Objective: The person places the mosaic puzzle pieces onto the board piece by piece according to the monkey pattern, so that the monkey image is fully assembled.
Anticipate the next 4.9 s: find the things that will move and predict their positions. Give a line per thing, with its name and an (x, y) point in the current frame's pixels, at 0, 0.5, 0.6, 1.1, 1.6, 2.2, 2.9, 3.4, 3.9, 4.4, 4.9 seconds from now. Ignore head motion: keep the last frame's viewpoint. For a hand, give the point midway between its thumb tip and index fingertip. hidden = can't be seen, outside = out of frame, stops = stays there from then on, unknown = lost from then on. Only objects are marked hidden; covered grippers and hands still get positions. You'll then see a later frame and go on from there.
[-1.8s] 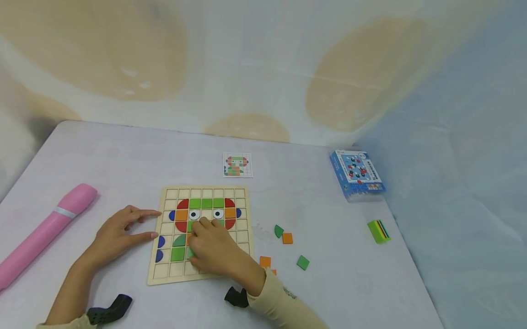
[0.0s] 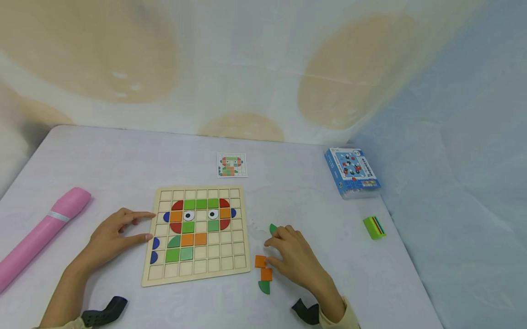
orange square tile: (261, 261) (261, 261) (261, 261) (259, 261) (208, 253) (199, 253) stops
green quarter-circle tile: (273, 228) (273, 228) (273, 228) (273, 228) (273, 228) (273, 228) (274, 231) (276, 228) (256, 233) (245, 245) (232, 257)
right hand: (267, 255) (277, 258) (275, 259) (260, 261) (211, 252) (199, 254) (275, 232) (279, 231) (258, 235) (220, 248) (232, 249)

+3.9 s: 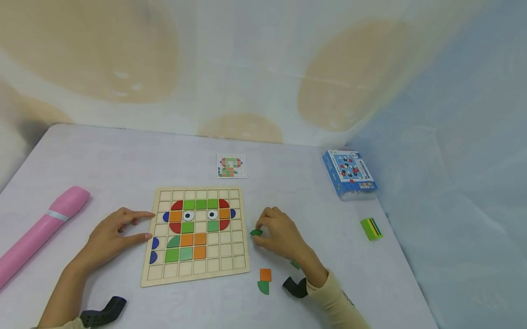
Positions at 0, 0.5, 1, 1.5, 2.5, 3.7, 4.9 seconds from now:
green quarter-circle tile: (256, 233) (244, 245) (232, 257) (231, 256) (214, 250) stops
right hand: (257, 236) (220, 248) (232, 249) (230, 257) (214, 250) (258, 234) (267, 291)

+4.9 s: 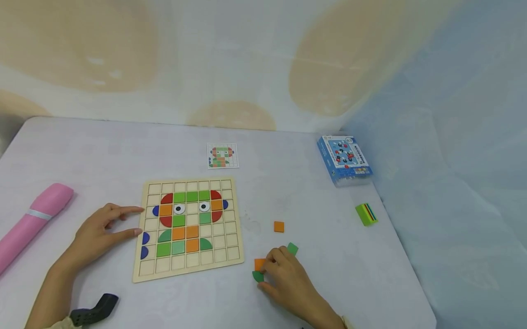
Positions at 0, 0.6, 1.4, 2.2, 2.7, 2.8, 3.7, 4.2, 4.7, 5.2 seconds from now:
green quarter-circle tile: (258, 276) (259, 279) (260, 283) (147, 267) stops
right hand: (262, 282) (258, 276) (262, 285) (152, 270) (150, 269) (150, 269) (151, 269) (151, 267) (152, 267) (252, 244)

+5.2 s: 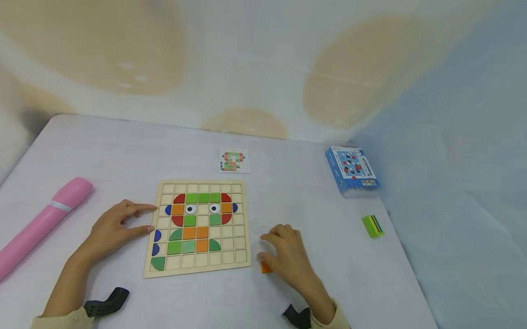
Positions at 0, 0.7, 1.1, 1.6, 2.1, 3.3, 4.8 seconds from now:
orange square tile: (285, 235) (284, 238) (232, 245) (174, 263) stops
green square tile: (298, 257) (298, 257) (298, 257) (298, 257) (298, 257) (299, 255) (199, 262)
right hand: (260, 247) (285, 241) (233, 249) (180, 262) (173, 265) (299, 260) (205, 262)

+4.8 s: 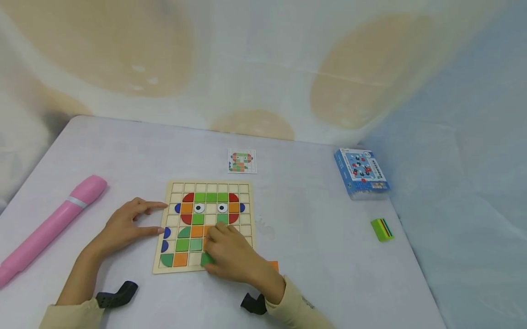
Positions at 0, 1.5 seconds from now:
green square tile: (206, 260) (194, 259)
right hand: (211, 260) (267, 263)

